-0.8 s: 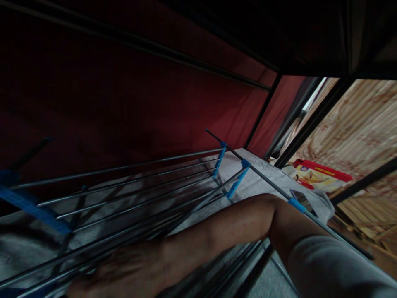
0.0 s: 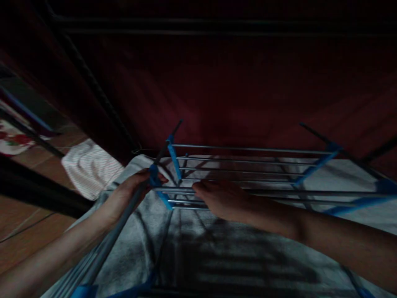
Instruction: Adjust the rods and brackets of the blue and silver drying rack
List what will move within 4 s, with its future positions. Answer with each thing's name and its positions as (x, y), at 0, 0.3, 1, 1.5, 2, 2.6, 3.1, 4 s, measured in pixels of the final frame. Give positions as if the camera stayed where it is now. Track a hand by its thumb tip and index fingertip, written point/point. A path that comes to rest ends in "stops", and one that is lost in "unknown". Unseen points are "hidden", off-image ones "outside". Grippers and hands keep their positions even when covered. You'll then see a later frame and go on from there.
silver metal rod: (264, 193) (260, 193) (257, 191) (258, 189) (257, 188) (255, 187) (254, 187) (263, 189)
left hand: (154, 171)/(162, 174) (151, 174)/(160, 174) (155, 191)/(167, 163) (162, 187)/(166, 187) (162, 186)/(167, 162) (160, 185)/(163, 172) (158, 188)/(163, 170) (163, 181)/(163, 164)
right hand: (201, 198)/(194, 195) (199, 195)/(196, 195) (197, 193)/(195, 192) (196, 192)/(193, 190) (194, 191)/(194, 191) (195, 185)/(196, 190) stops

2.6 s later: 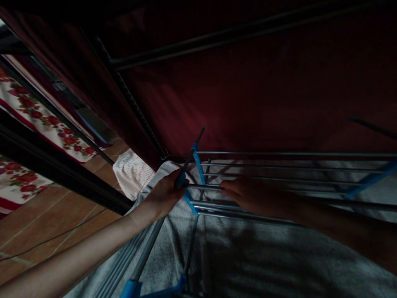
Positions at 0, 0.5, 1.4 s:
silver metal rod: (295, 198) (293, 198) (306, 201)

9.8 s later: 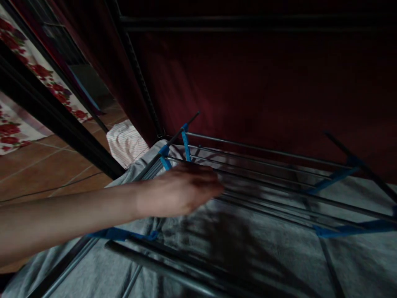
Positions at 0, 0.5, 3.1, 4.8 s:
blue and silver drying rack: (248, 195) hidden (239, 178) (249, 190)

